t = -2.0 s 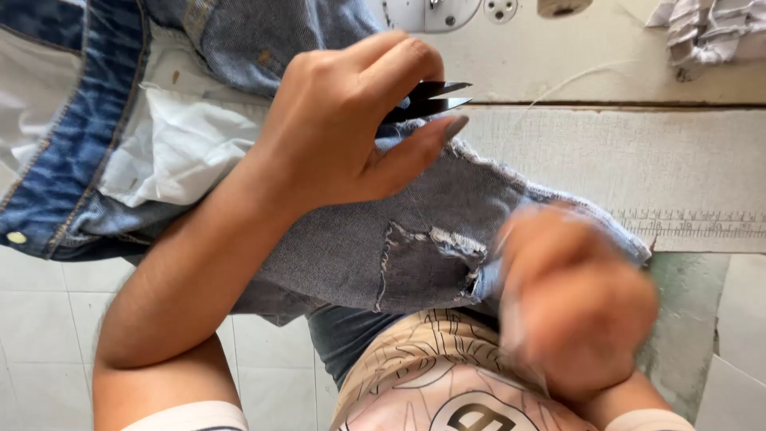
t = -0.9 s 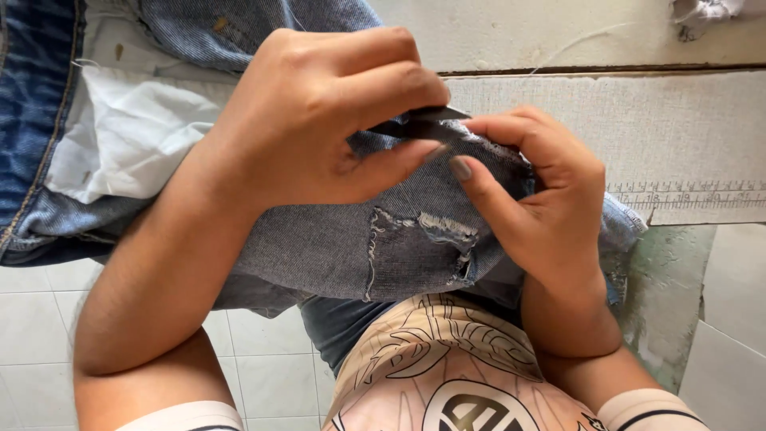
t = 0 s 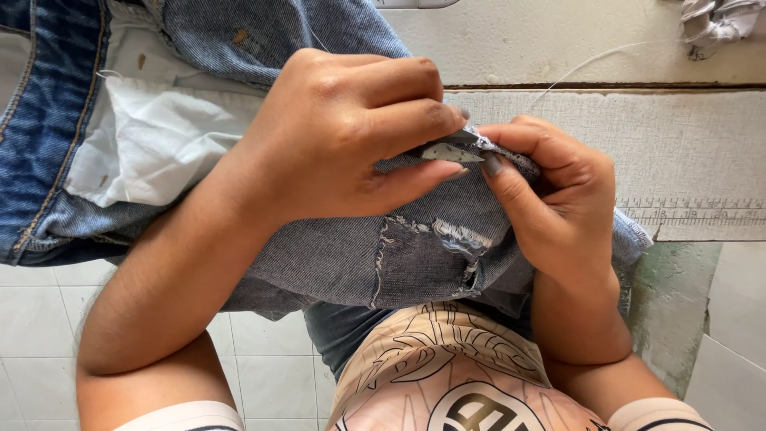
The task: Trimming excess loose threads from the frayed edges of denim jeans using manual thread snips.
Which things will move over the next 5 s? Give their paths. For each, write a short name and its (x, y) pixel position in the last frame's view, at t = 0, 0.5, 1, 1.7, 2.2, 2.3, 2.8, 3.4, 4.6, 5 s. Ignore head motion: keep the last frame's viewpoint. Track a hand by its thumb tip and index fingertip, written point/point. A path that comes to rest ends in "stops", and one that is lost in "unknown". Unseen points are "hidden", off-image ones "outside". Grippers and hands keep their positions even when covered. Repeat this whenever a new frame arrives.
black metal thread snips: (440, 150) (450, 145) (461, 151) (470, 151) (469, 152) (469, 152) (485, 151) (481, 154) (481, 165) (475, 149)
blue denim jeans: (263, 150) (262, 150) (264, 140) (272, 137) (269, 141) (268, 142) (274, 141) (270, 148) (262, 141) (256, 136)
left hand: (467, 160)/(458, 124) (470, 153)/(453, 124) (471, 155)/(437, 136) (478, 155)/(453, 130) (480, 152)/(446, 130) (480, 152)/(449, 130) (496, 166)/(450, 151) (491, 157)/(436, 156) (476, 171)/(473, 142) (473, 159)/(450, 137)
right hand: (489, 157)/(474, 140) (490, 155)/(489, 143) (493, 154)/(485, 144) (491, 153)/(487, 148) (492, 154)/(488, 146) (491, 155)/(487, 147) (482, 160)/(492, 158) (478, 161)/(489, 162) (503, 164)/(496, 150) (497, 161)/(493, 145)

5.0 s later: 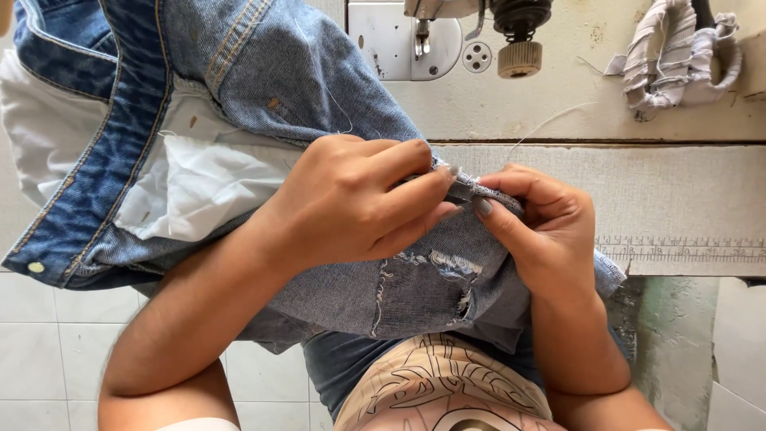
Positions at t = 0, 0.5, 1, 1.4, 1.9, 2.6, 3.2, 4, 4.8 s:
black metal thread snips: (457, 192) (459, 193) (462, 198) (454, 190) (443, 180) (466, 207) hidden hidden hidden
left hand: (455, 199)/(437, 182) (459, 203)/(431, 187) (465, 200)/(440, 187) (479, 198)/(442, 196) (465, 194)/(442, 166) (460, 197)/(439, 197) (453, 181)/(442, 192) (450, 173)/(443, 189) (475, 205)/(435, 207)
right hand: (481, 202)/(477, 188) (481, 201)/(478, 188) (478, 200)/(477, 188) (461, 208)/(478, 198) (464, 204)/(471, 193) (479, 206)/(483, 194) (479, 205)/(485, 194) (477, 203)/(482, 195) (470, 210)/(484, 207)

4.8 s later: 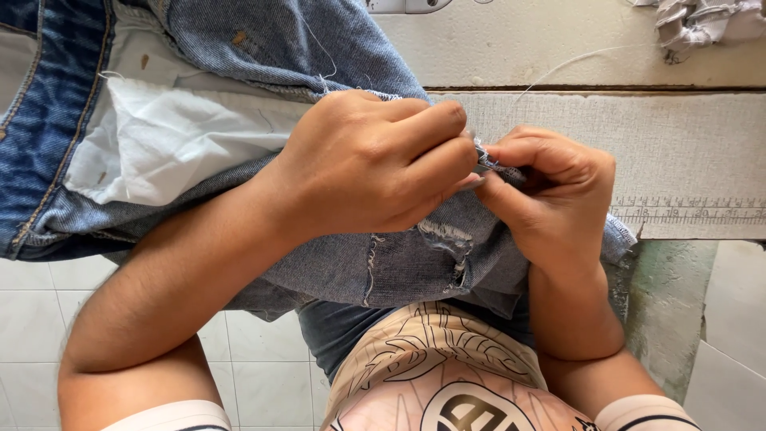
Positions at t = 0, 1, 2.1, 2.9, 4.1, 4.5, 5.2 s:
black metal thread snips: hidden hidden hidden (493, 166) (431, 155) (495, 134) (478, 181)
blue denim jeans: (263, 144) (266, 136) (271, 136) (274, 138) (255, 134) (264, 128) (269, 125)
left hand: (480, 160)/(434, 162) (485, 169)/(468, 145) (479, 139)/(471, 137) (487, 159)/(476, 143) (444, 161)/(430, 135) (506, 152)/(523, 98) (506, 204)/(476, 168)
right hand: (472, 168)/(488, 164) (504, 160)/(504, 151) (501, 163)/(501, 149) (488, 165)/(495, 158) (505, 179)/(511, 177) (498, 178)/(505, 159) (509, 168)/(504, 162)

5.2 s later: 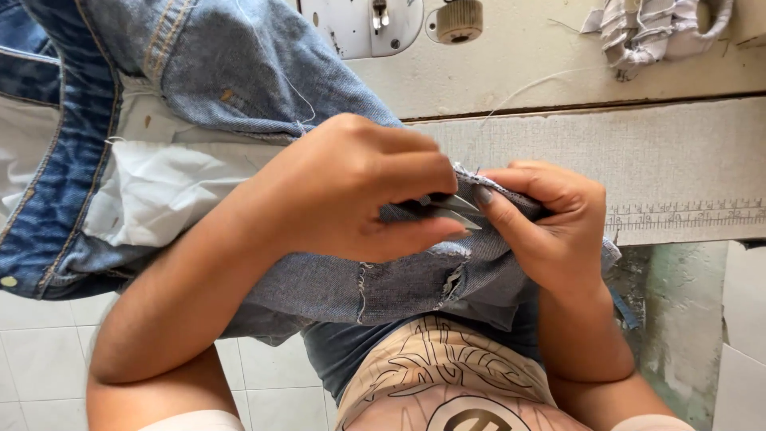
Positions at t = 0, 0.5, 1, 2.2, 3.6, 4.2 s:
black metal thread snips: (437, 208) (444, 181) (459, 190) (467, 192) (458, 184) (469, 189)
left hand: (463, 228)/(435, 196) (454, 192)/(417, 174) (466, 198)/(431, 179) (473, 196)/(436, 181) (466, 192)/(433, 175) (471, 195)/(431, 184)

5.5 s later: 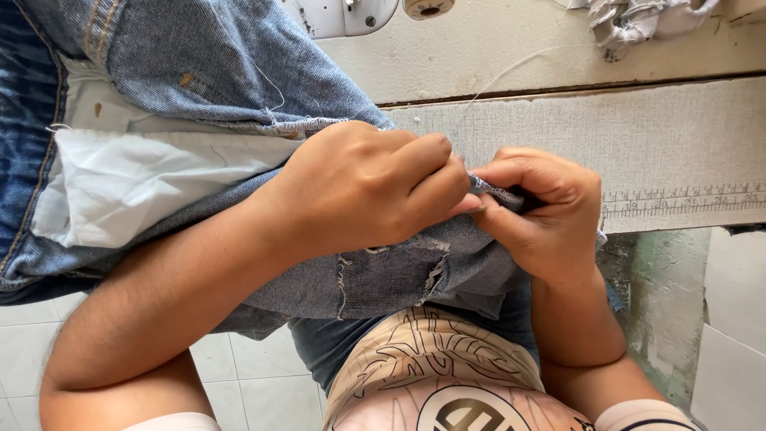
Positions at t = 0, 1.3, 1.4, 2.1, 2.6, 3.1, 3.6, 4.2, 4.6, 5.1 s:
black metal thread snips: hidden (415, 174) (445, 188) (474, 189) (457, 187) (442, 185) (491, 210) (477, 182) (477, 182) (492, 191)
left hand: (479, 195)/(433, 180) (460, 196)/(463, 109) (467, 213)/(463, 147) (452, 161)/(436, 176) (487, 186)/(445, 187) (459, 193)/(431, 164) (484, 223)/(475, 185) (485, 198)/(430, 196) (483, 197)/(431, 197) (507, 208)/(449, 201)
right hand: (460, 192)/(474, 192) (475, 186)/(477, 182) (472, 183)/(478, 187) (472, 184)/(483, 190) (464, 189)/(486, 194) (468, 184)/(472, 182) (492, 181)/(494, 178) (490, 185)/(496, 174) (491, 186)/(497, 178) (493, 187)/(494, 181)

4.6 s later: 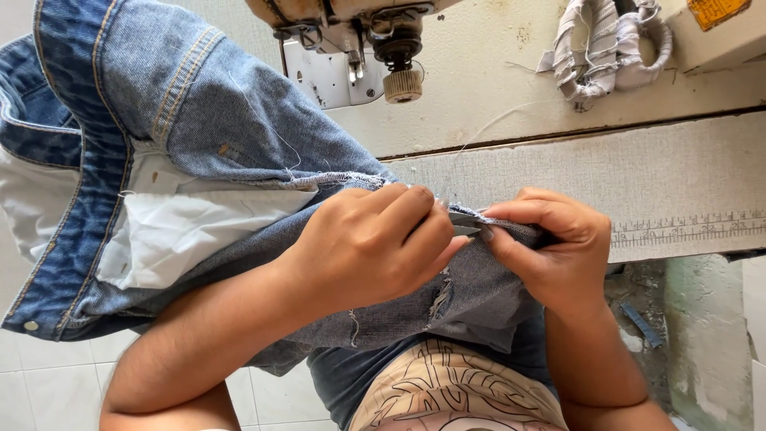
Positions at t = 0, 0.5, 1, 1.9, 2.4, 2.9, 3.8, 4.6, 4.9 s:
black metal thread snips: (461, 223) (474, 231) hidden hidden hidden (431, 215) (450, 276) (494, 246) (469, 237)
blue denim jeans: (263, 206) (266, 208) (266, 210) (266, 215) (273, 217) (269, 204) (275, 216) (280, 222) (281, 224)
left hand: (467, 236)/(423, 237) (487, 245)/(438, 240) (489, 231)/(433, 234) (490, 235)/(444, 242) (472, 224)/(460, 233) (428, 212)/(434, 200) (455, 295)/(456, 247) (501, 258)/(484, 233) (481, 250)/(471, 229)
right hand: (483, 224)/(487, 217) (484, 224)/(484, 220) (477, 226)/(483, 216) (472, 228)/(481, 219) (482, 228)/(488, 213) (496, 206)/(495, 209) (507, 213)/(494, 208) (512, 223)/(501, 220) (510, 222)/(498, 218)

